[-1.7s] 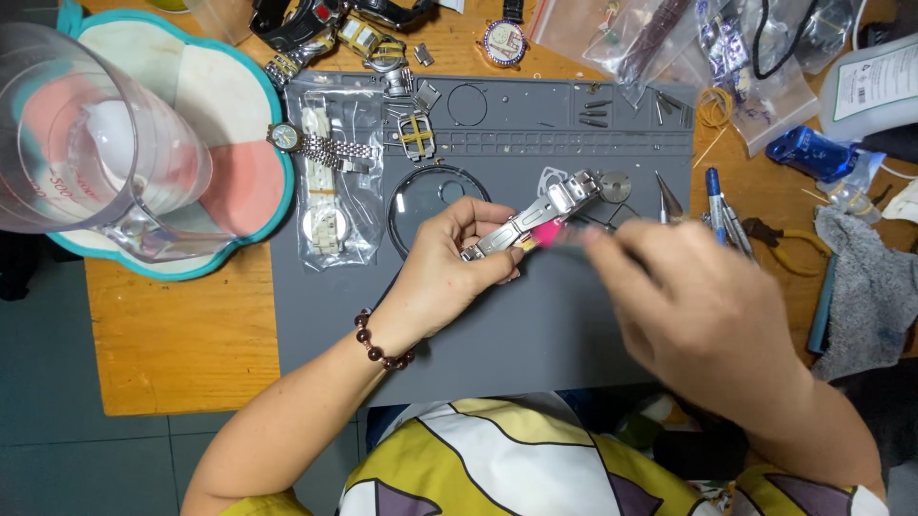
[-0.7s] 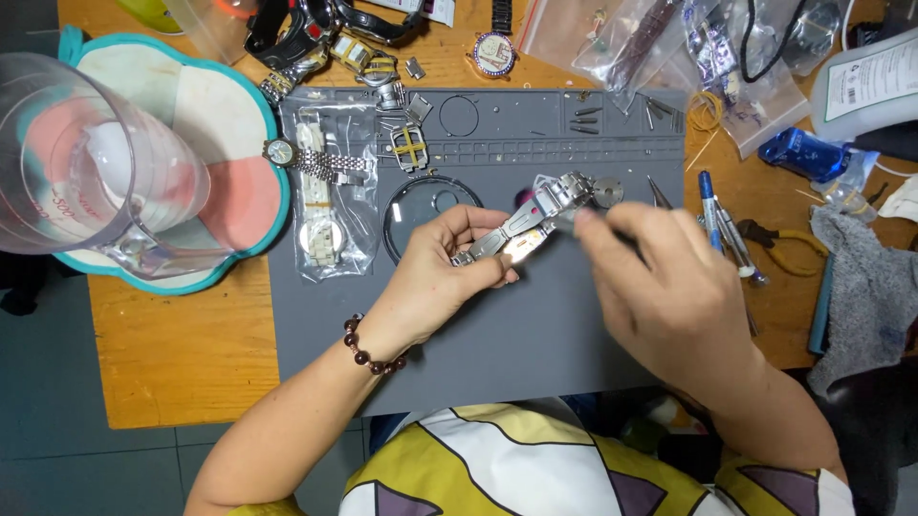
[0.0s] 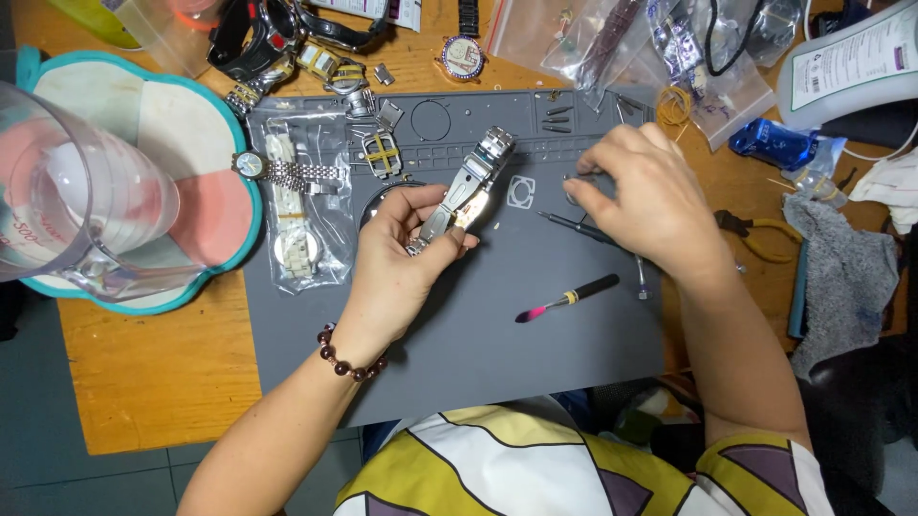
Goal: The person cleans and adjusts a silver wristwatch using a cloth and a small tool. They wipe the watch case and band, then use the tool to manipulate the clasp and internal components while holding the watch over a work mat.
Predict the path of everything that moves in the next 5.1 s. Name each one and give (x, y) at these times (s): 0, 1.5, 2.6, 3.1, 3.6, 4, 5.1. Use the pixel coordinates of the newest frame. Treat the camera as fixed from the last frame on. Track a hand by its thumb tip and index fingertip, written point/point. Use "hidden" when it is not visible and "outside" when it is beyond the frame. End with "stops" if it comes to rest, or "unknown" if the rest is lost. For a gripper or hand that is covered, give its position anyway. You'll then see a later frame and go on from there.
silver metal-band wristwatch: (465, 193) (483, 206) (440, 172) (440, 181) (342, 131) (369, 129) (483, 213)
left hand: (458, 232)/(445, 195) (477, 245)/(468, 212) (440, 216)/(426, 182) (439, 225)/(419, 193) (359, 187)/(320, 157) (378, 185)/(350, 154) (481, 245)/(467, 212)
right hand: (572, 184)/(582, 175) (567, 210)/(558, 189) (549, 238)/(540, 231) outside/(878, 346) outside/(895, 325) (490, 117)/(487, 118) (486, 214)/(488, 213)

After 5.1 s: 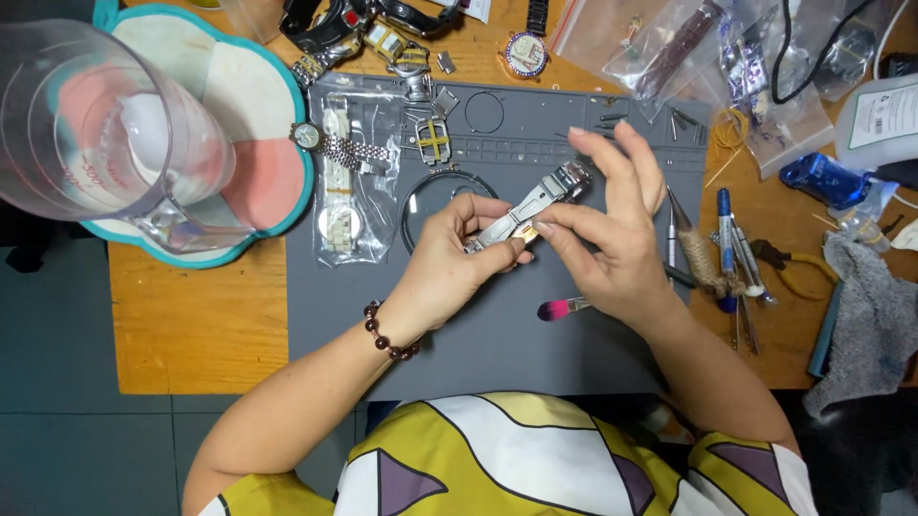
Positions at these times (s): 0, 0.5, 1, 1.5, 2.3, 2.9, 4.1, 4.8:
silver metal-band wristwatch: (528, 212) (538, 223) (537, 225) (530, 222) (528, 223) (517, 227) (524, 257) (550, 246)
left hand: (522, 244)/(510, 209) (530, 265)/(518, 227) (524, 255)/(515, 221) (519, 252)/(510, 218) (523, 250)/(516, 213) (517, 248)/(511, 212) (517, 276)/(527, 242) (542, 219)/(545, 215)
right hand: (537, 215)/(538, 214) (545, 219)/(552, 222) (533, 232)/(542, 233) (533, 228)/(535, 230) (553, 232)/(533, 234) (554, 237)/(528, 243) (558, 277)/(539, 262) (615, 222)/(550, 252)

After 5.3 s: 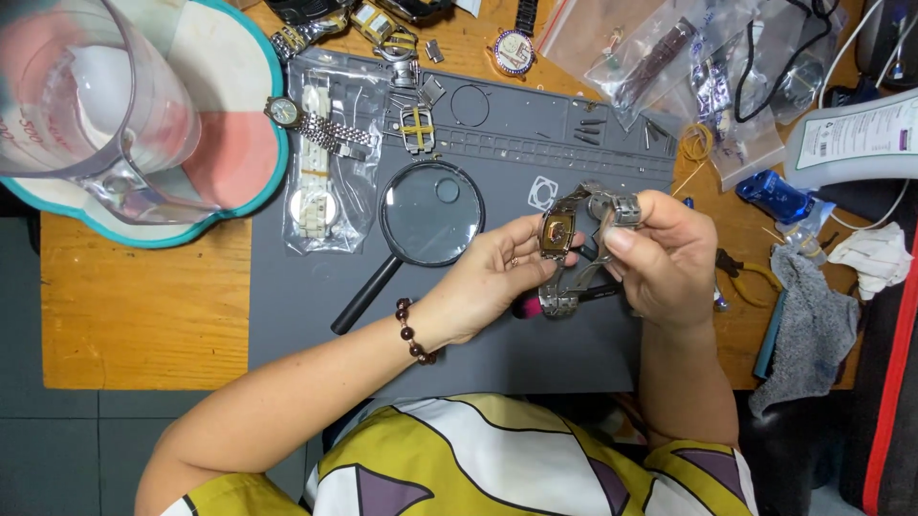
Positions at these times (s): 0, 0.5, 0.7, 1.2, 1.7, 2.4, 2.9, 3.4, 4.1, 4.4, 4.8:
silver metal-band wristwatch: (578, 244) (568, 233) (570, 228) (568, 228) (562, 230) (568, 235) stops
left hand: (560, 263)/(573, 217) (547, 252)/(559, 211) (537, 234)/(550, 196) (542, 246)/(551, 198) (543, 250)/(549, 209) (540, 245)/(546, 198) (533, 252)/(541, 208) (534, 249)/(541, 196) (538, 246)/(546, 201) stops
right hand: (607, 227)/(606, 234) (585, 230)/(588, 240) (618, 239)/(610, 253) (578, 235)/(564, 230) (568, 249)/(556, 245) (565, 264)/(560, 272) (563, 252)/(558, 253) (578, 252)/(572, 263) (581, 241)/(557, 234) stops

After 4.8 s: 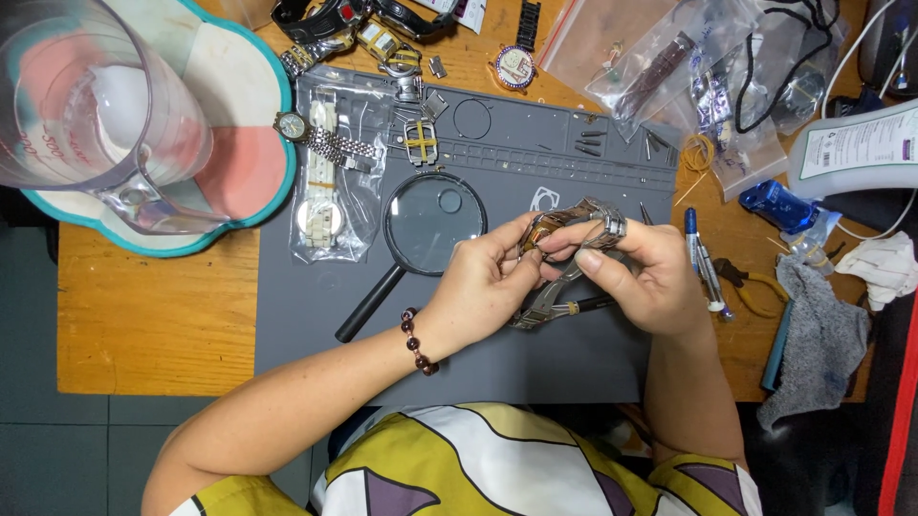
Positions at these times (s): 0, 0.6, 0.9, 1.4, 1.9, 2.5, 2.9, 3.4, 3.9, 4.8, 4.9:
silver metal-band wristwatch: (565, 248) (567, 247) (567, 246) (571, 243) (570, 241) (555, 225) (551, 225) (554, 224) (552, 225) (541, 227) (541, 226)
left hand: (540, 255)/(549, 214) (539, 258)/(548, 215) (543, 253)/(552, 213) (542, 254)/(550, 216) (544, 254)/(555, 213) (542, 251)/(542, 186) (535, 263)/(528, 191) (534, 264)/(529, 190) (528, 266)/(521, 199) (525, 253)/(530, 211) (523, 253)/(529, 212)
right hand: (578, 251)/(554, 245) (579, 250)/(549, 244) (582, 245)/(554, 240) (610, 243)/(601, 256) (594, 237)/(570, 240) (566, 237)/(559, 229) (545, 235)/(548, 232) (547, 237)/(547, 232) (536, 231)/(542, 230) (529, 230)/(545, 221) (528, 230)/(543, 220)

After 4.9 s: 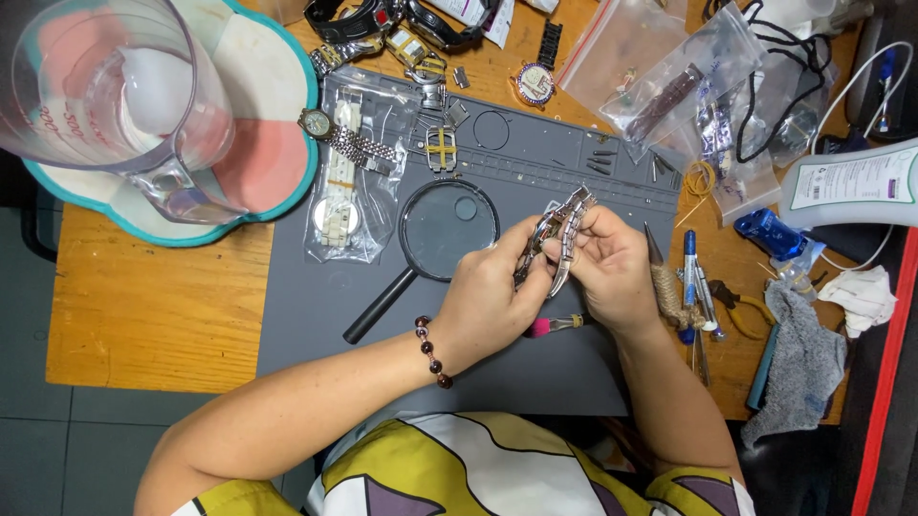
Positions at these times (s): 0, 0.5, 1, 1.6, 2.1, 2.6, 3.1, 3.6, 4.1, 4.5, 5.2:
silver metal-band wristwatch: (556, 235) (555, 236) (550, 237) (551, 237) (550, 236) (547, 232) (550, 233) (548, 233) (551, 229) (529, 206) (557, 224)
left hand: (540, 260)/(547, 220) (535, 257)/(546, 226) (532, 255)/(543, 224) (529, 253)/(542, 223) (532, 251)/(543, 226) (530, 247)/(537, 223) (530, 249)/(541, 223) (531, 245)/(545, 228) (535, 241)/(544, 219) (528, 211)/(542, 192) (557, 247)/(570, 218)
right hand: (542, 238)/(558, 230) (538, 240)/(560, 233) (546, 247)/(562, 238) (543, 246)/(558, 238) (544, 242)/(560, 237) (548, 235)/(560, 228) (552, 240)/(565, 230) (548, 238)/(563, 234) (551, 234)/(563, 226) (576, 240)/(578, 228) (593, 229)/(589, 224)

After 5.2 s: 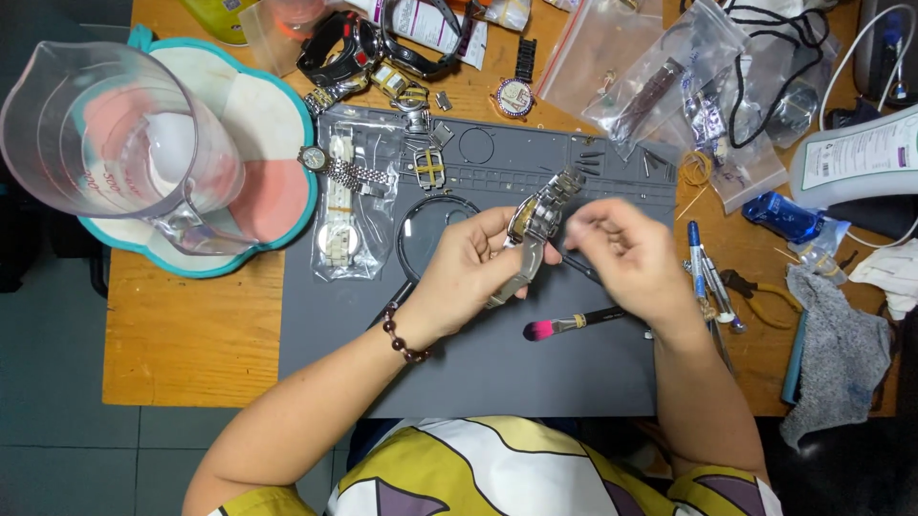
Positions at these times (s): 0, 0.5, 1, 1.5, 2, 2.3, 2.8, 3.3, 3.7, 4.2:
silver metal-band wristwatch: (535, 229) (524, 249) (536, 243) (523, 263) (534, 276) (531, 277) stops
slim dark grey pointed tool: (581, 265) (581, 265) (711, 261) (714, 250) (658, 303) (653, 311) (597, 360) (586, 372) (592, 372) (584, 370)
left hand: (535, 251)/(548, 222) (532, 258)/(534, 225) (539, 265)/(529, 180) (531, 248)/(567, 240) (543, 267)/(561, 244) (544, 264)/(566, 241) (536, 262)/(556, 244) (536, 273)/(556, 248) (531, 273)/(550, 242) (532, 270)/(548, 242)
right hand: (576, 231)/(572, 226) (630, 238)/(631, 242) (711, 240)/(737, 224) (674, 255)/(648, 254) (575, 277)/(586, 277) (566, 278)/(576, 277) (540, 298)/(546, 294) (534, 312)/(539, 306) stops

